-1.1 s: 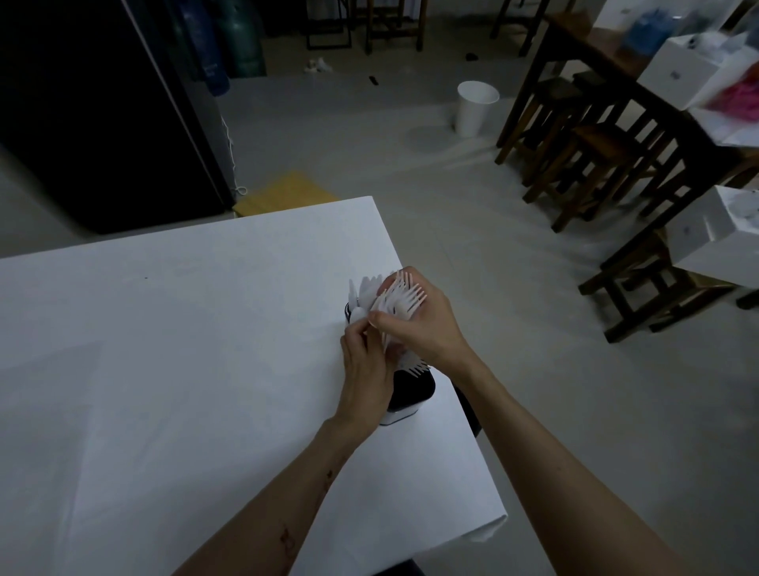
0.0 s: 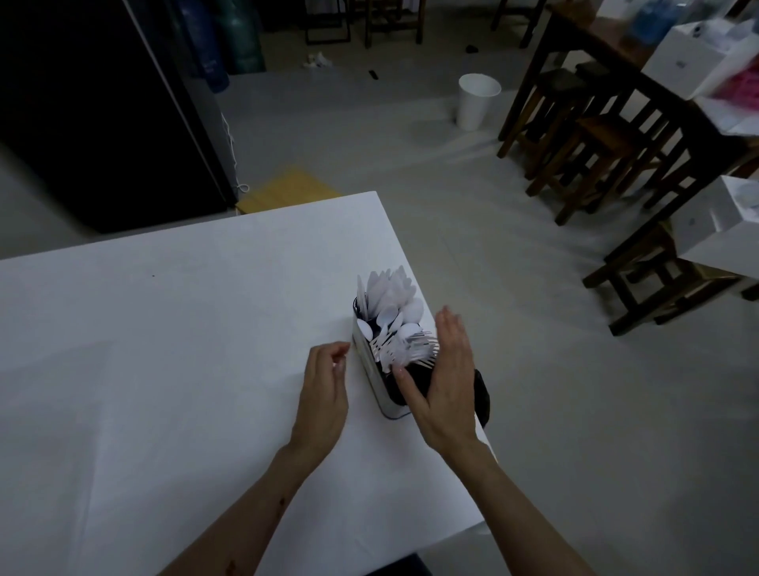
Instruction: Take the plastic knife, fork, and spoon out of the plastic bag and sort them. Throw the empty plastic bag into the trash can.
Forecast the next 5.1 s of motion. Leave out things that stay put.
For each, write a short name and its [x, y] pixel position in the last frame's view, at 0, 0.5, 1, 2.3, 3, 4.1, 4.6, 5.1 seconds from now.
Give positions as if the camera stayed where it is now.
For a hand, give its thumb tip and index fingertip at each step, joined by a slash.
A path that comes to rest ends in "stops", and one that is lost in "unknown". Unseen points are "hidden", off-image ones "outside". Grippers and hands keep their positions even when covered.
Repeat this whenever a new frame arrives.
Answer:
rectangular metal cutlery tin: [389, 371] [383, 354] [231, 273] [227, 284] [227, 284] [227, 284] hidden hidden
clear plastic bag: [47, 454] [47, 454] [47, 454] outside outside [509, 289] [495, 357] [472, 384]
bunch of white plastic forks: [408, 348] [406, 338] [256, 237] [224, 245] [224, 245] [224, 245] hidden hidden
left hand: [340, 360]/[349, 345] [349, 293]/[367, 298] [167, 260]/[192, 251] outside outside [482, 310]/[481, 304] [473, 365]/[474, 366] [440, 405]/[425, 394]
right hand: [399, 360]/[442, 316] [381, 392]/[431, 353] [282, 279]/[282, 232] [82, 458]/[93, 466] outside [522, 295]/[537, 311] [498, 382]/[499, 389] [468, 418]/[480, 412]

